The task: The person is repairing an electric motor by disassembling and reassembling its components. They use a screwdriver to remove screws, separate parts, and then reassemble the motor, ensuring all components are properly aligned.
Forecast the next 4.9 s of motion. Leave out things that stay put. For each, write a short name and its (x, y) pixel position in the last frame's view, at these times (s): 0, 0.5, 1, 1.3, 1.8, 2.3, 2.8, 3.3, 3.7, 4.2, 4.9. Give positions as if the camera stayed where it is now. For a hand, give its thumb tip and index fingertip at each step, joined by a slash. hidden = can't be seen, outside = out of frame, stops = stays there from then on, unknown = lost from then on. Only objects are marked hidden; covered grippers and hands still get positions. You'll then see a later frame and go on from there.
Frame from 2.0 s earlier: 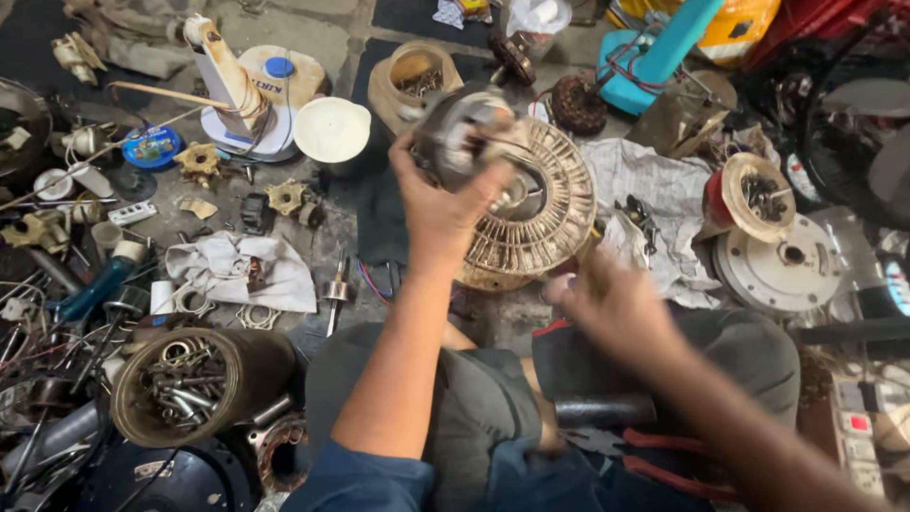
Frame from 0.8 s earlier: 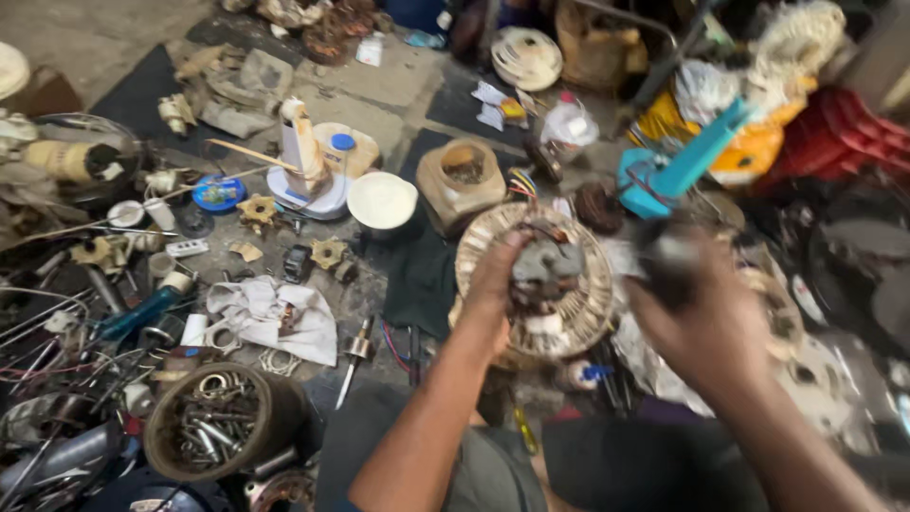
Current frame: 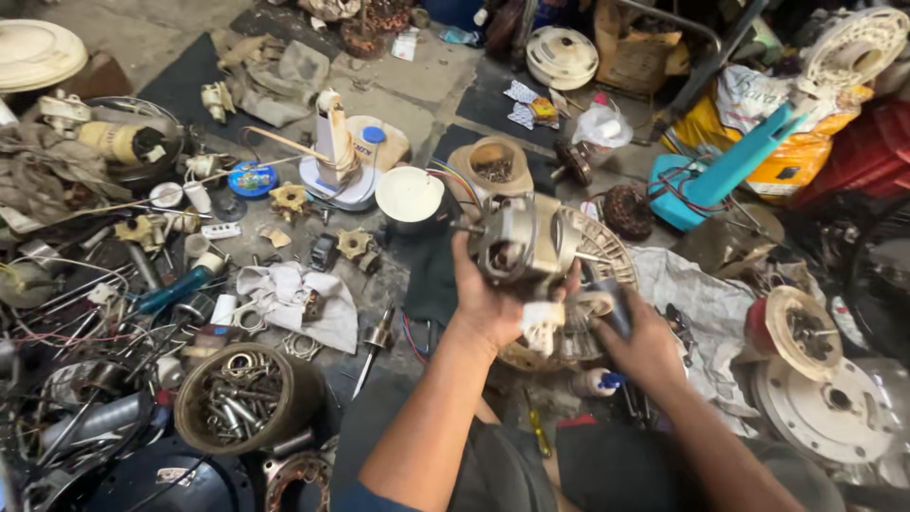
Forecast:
grey metal fan motor: (526, 242) (535, 251) (530, 248) (521, 251) (526, 264) (525, 262) (545, 281) (520, 268) (514, 248) (505, 248) (491, 223)
short dark steel pipe: (613, 309) (613, 343) (613, 343) (613, 343) hidden hidden hidden hidden hidden hidden hidden
left hand: (458, 223)/(549, 225) (470, 226)/(570, 240) (464, 226)/(567, 241) (459, 224)/(564, 236) (477, 230)/(564, 245) (476, 231)/(556, 244) (497, 235)/(569, 245) (484, 240)/(551, 245) (476, 236)/(550, 241) (468, 233)/(538, 233) (429, 206)/(482, 189)
right hand: (600, 321)/(633, 281) (629, 272)/(615, 282) (632, 267)/(620, 278) (629, 260)/(621, 294) (632, 284)/(639, 276) (644, 289)/(646, 291) (663, 313)/(663, 318) (635, 294)/(642, 289) (628, 257)/(631, 262) (623, 266)/(628, 263) (629, 352)/(611, 349)

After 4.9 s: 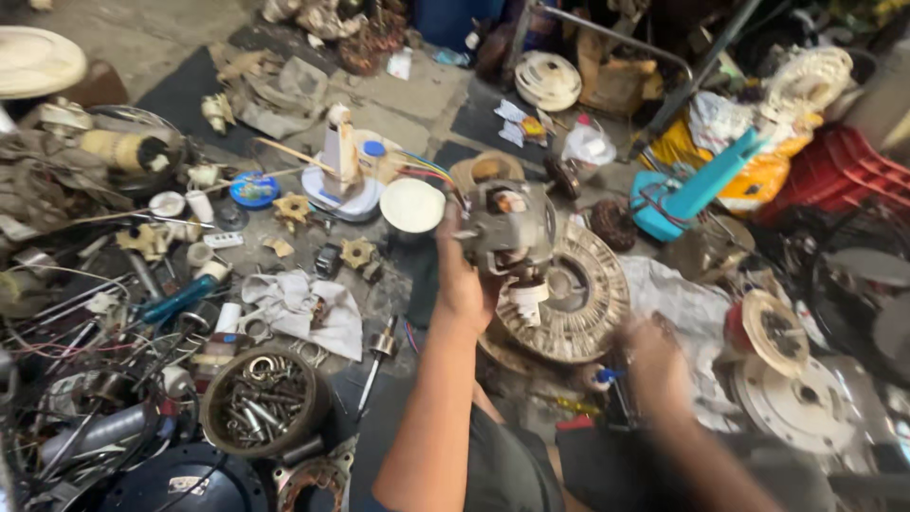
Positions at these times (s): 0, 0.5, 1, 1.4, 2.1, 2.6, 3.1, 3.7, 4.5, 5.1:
grey metal fan motor: (508, 228) (526, 234) (528, 250) (549, 275) (568, 281) (555, 260) (548, 238) (546, 230) (523, 239) (532, 247)
short dark steel pipe: hidden hidden (526, 403) (641, 355) (616, 248) (732, 236) (647, 287) (587, 259) (604, 290) (604, 290)
left hand: (451, 211)/(497, 197) (497, 218)/(512, 212) (496, 217)/(512, 210) (523, 228)/(542, 229) (546, 230)/(566, 238) (526, 219)/(556, 223) (513, 220)/(542, 214) (503, 226)/(537, 213) (468, 223)/(560, 224) (486, 221)/(573, 235)
right hand: (626, 352)/(608, 350) (539, 376)/(542, 370) (527, 432)/(542, 391) (612, 382)/(634, 353) (646, 268)/(654, 222) (678, 241)/(736, 211) (624, 308)/(653, 275) (585, 295)/(627, 247) (632, 288)/(634, 261) (640, 264)/(630, 312)

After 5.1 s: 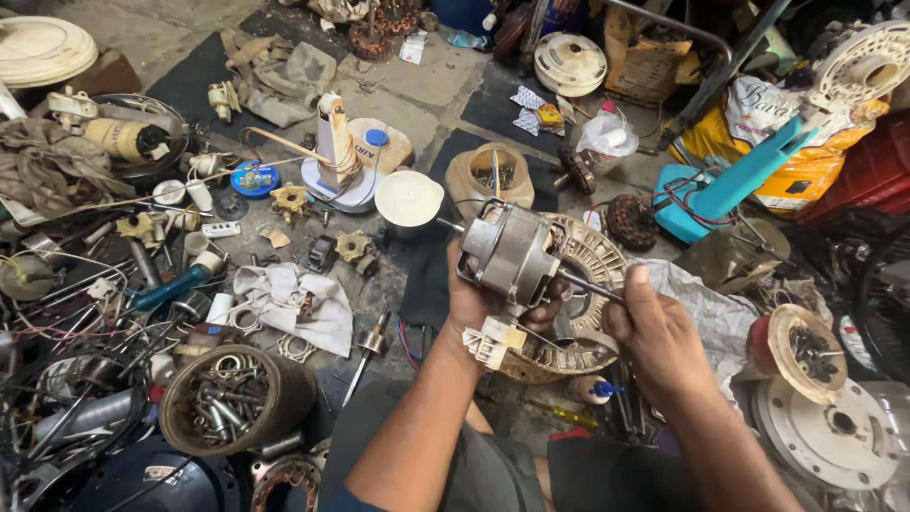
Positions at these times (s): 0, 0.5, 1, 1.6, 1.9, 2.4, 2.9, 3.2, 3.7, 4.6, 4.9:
grey metal fan motor: (509, 255) (503, 248) (509, 254) (519, 258) (547, 246) (523, 259) (517, 254) (510, 255) (505, 254) (446, 217) (476, 218)
left hand: (455, 227)/(551, 244) (457, 227)/(540, 229) (457, 229)/(545, 241) (470, 233)/(543, 243) (477, 215)/(534, 230) (495, 227)/(527, 235) (469, 223)/(504, 219) (464, 224)/(502, 219) (455, 224)/(499, 218) (392, 214)/(425, 198) (461, 214)/(450, 196)
right hand: (633, 277)/(620, 329) (602, 288)/(609, 281) (623, 281)/(616, 284) (607, 296)/(596, 322) (616, 297)/(609, 303) (603, 307)/(604, 293) (612, 294)/(614, 308) (600, 289)/(595, 336) (586, 293)/(588, 340) (584, 291)/(593, 277) (555, 340)/(577, 302)

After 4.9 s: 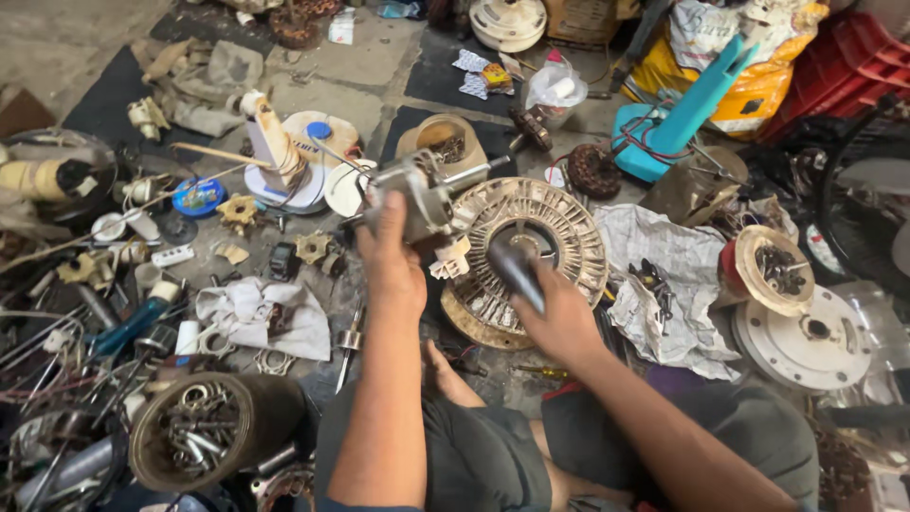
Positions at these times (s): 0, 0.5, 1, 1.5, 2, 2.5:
grey metal fan motor: (411, 201) (483, 220) (459, 222) (491, 243) (546, 246) (561, 247)
short dark steel pipe: (516, 272) (569, 451) (563, 439) (554, 444) stops
left hand: (389, 200)/(382, 182) (510, 244)/(476, 165) (503, 243)/(442, 186) (532, 269)/(472, 204) (557, 287)/(535, 207) (534, 285)/(519, 215)
right hand: (517, 307)/(533, 265) (574, 487)/(568, 430) (560, 466)/(568, 424) (507, 352)/(518, 323) (502, 343)/(512, 329) (708, 426)/(699, 403)

